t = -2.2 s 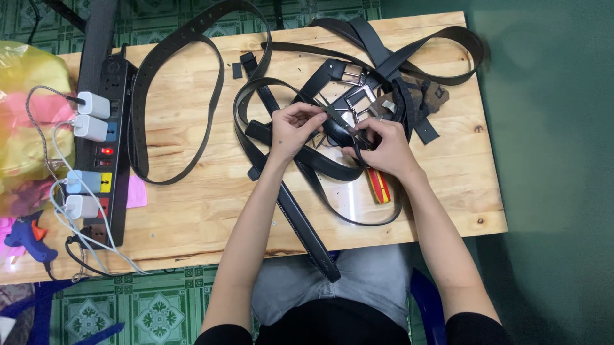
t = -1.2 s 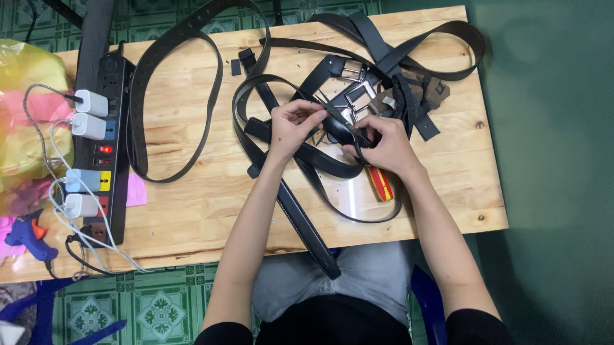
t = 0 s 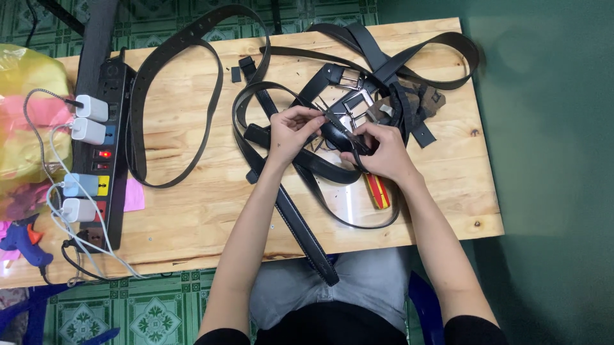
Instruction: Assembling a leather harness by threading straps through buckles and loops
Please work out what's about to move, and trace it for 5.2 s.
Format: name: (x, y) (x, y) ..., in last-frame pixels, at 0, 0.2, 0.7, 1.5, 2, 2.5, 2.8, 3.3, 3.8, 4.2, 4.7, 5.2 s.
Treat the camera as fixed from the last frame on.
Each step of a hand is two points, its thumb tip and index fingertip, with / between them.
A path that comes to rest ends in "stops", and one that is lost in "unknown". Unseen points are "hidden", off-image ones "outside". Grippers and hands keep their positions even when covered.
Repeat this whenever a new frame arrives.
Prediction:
black-handled scissors: (349, 136) (349, 136) (349, 135) (348, 136) (348, 136) (348, 137) (348, 136) (349, 137) (359, 127) (362, 133) (351, 138) (351, 138)
right hand: (343, 157)/(353, 138) (343, 158)/(353, 139) (346, 153)/(355, 139) (343, 157)/(353, 139) (344, 155)/(353, 139) (344, 156)/(352, 140) (345, 155)/(353, 139) (345, 155)/(353, 139) (350, 136)/(358, 123) (347, 146)/(356, 135) (343, 160)/(359, 146) (342, 160)/(357, 153)

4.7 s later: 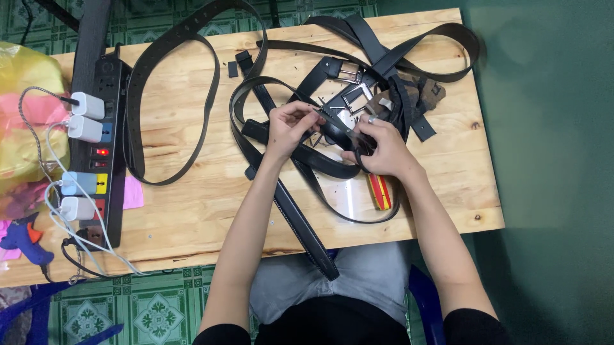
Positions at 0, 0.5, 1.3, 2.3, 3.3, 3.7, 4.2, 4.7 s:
right hand: (341, 155)/(357, 140) (340, 155)/(356, 147) (344, 147)/(355, 144) (339, 161)/(351, 145) (336, 161)/(351, 150) (334, 160)/(338, 149) (336, 158)/(341, 148) (338, 158)/(343, 147)

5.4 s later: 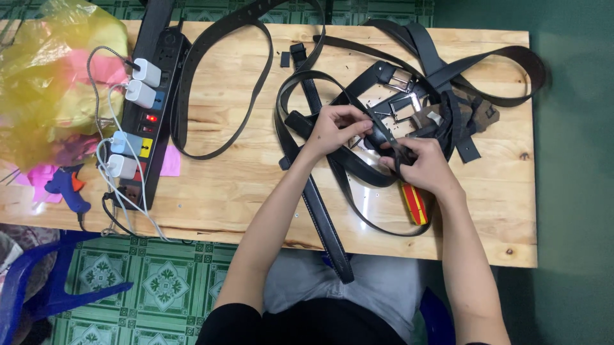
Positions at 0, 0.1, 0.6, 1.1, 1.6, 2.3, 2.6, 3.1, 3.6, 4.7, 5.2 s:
left hand: (372, 125)/(373, 121) (371, 124)/(373, 120) (368, 126)/(370, 124) (365, 127)/(366, 126) (362, 117)/(364, 114) (363, 123)/(361, 124) (367, 119)/(365, 113) (370, 117)/(370, 105) (372, 126)/(367, 115) (365, 120)/(349, 113) (364, 117)/(343, 110)

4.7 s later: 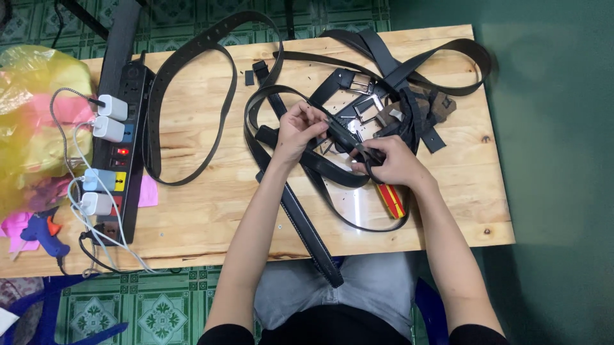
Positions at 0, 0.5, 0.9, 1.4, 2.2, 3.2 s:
black-handled scissors: (359, 147) (357, 145) (371, 137) (358, 143) (365, 143) (361, 148)
right hand: (349, 169)/(354, 158) (351, 164)/(353, 154) (360, 151)/(366, 149) (352, 167)/(358, 156) (359, 156)/(371, 155) (365, 167)/(374, 161)

